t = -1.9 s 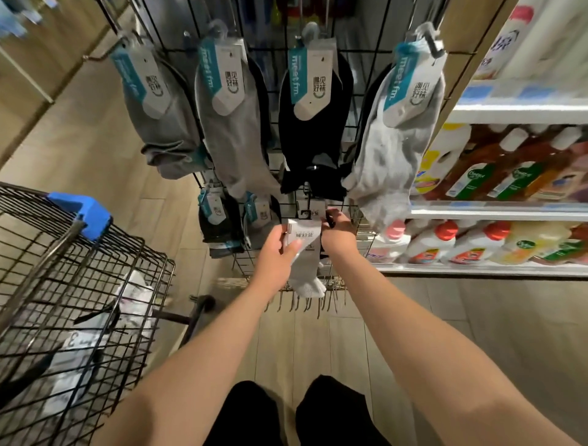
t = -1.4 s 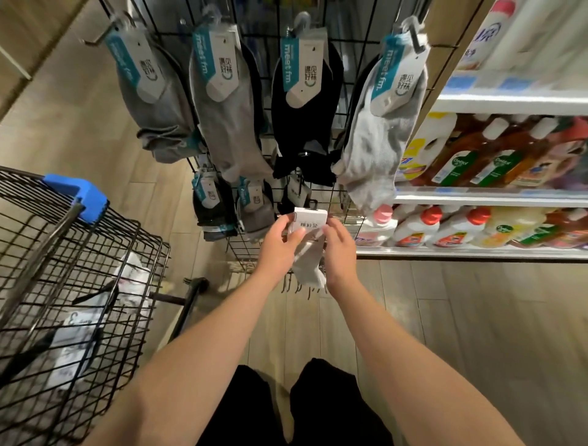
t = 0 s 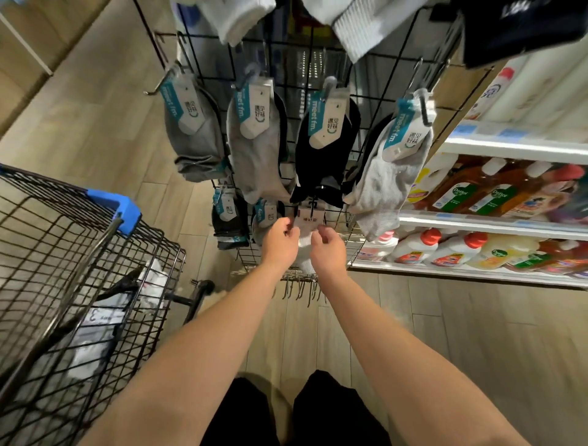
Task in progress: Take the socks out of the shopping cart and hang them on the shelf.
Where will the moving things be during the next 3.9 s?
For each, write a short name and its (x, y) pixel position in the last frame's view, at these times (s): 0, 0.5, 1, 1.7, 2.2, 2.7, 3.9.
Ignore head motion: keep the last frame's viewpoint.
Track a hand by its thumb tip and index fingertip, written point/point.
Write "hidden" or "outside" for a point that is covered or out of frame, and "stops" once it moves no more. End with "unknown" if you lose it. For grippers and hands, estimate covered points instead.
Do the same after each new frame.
white, grey and black sock multipack: (96, 333) (96, 333) (96, 333) (88, 354) (53, 339) (76, 297) (14, 260)
light grey-white sock pack: (153, 282) (153, 282) (153, 282) (153, 282) (155, 274) (157, 265) (73, 250)
left hand: (294, 228)/(292, 221) (146, 322)/(162, 315) outside (72, 369)/(76, 360) (24, 344)/(43, 348) (58, 302)/(65, 298) outside/(16, 265)
right hand: (318, 235)/(318, 230) (182, 291)/(172, 292) outside (91, 337)/(83, 318) (40, 326)/(60, 318) (91, 288)/(107, 275) (14, 249)/(23, 239)

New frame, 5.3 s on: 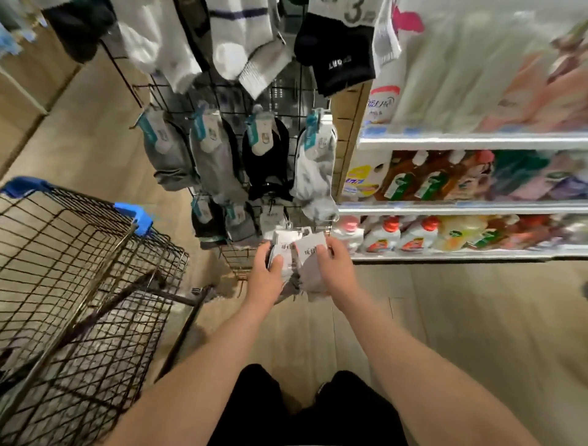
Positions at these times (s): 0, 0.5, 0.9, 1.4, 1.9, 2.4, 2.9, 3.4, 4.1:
white, grey and black sock multipack: (283, 257) (296, 234) (294, 222) (296, 226) (295, 231) (308, 233) (309, 226) (309, 223) (306, 220)
light grey-white sock pack: (312, 262) (315, 238) (312, 225) (317, 220) (311, 218) hidden hidden hidden hidden
left hand: (278, 257)/(268, 243) (291, 237)/(286, 231) (291, 225)/(282, 214) (288, 229)/(284, 219) (288, 233)/(288, 228) (302, 234)/(302, 226) (304, 222)/(301, 214) (304, 220)/(300, 211) (297, 223)/(295, 210)
right hand: (321, 246)/(315, 244) (323, 232)/(319, 228) (320, 222)/(317, 217) (326, 220)/(324, 215) (319, 213)/(315, 221) (314, 232)/(314, 224) (315, 223)/(312, 216) (316, 218)/(317, 208) (312, 224)/(320, 211)

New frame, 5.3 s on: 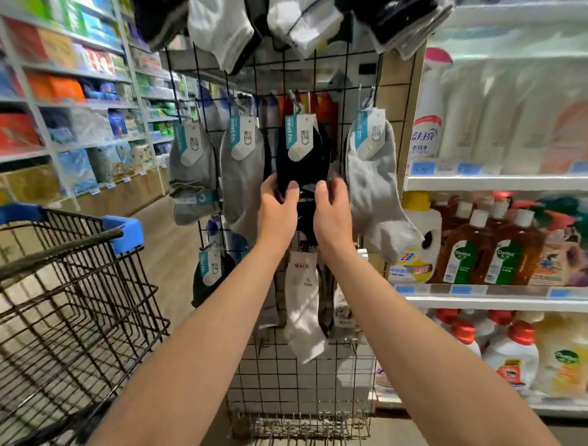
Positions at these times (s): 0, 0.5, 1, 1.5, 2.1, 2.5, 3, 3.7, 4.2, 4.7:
left hand: (293, 181)/(278, 173) (299, 197)/(279, 176) (296, 63)/(293, 65) outside outside outside outside outside outside outside
right hand: (320, 184)/(328, 176) (317, 190)/(328, 172) (335, 62)/(326, 60) outside outside outside outside outside outside outside

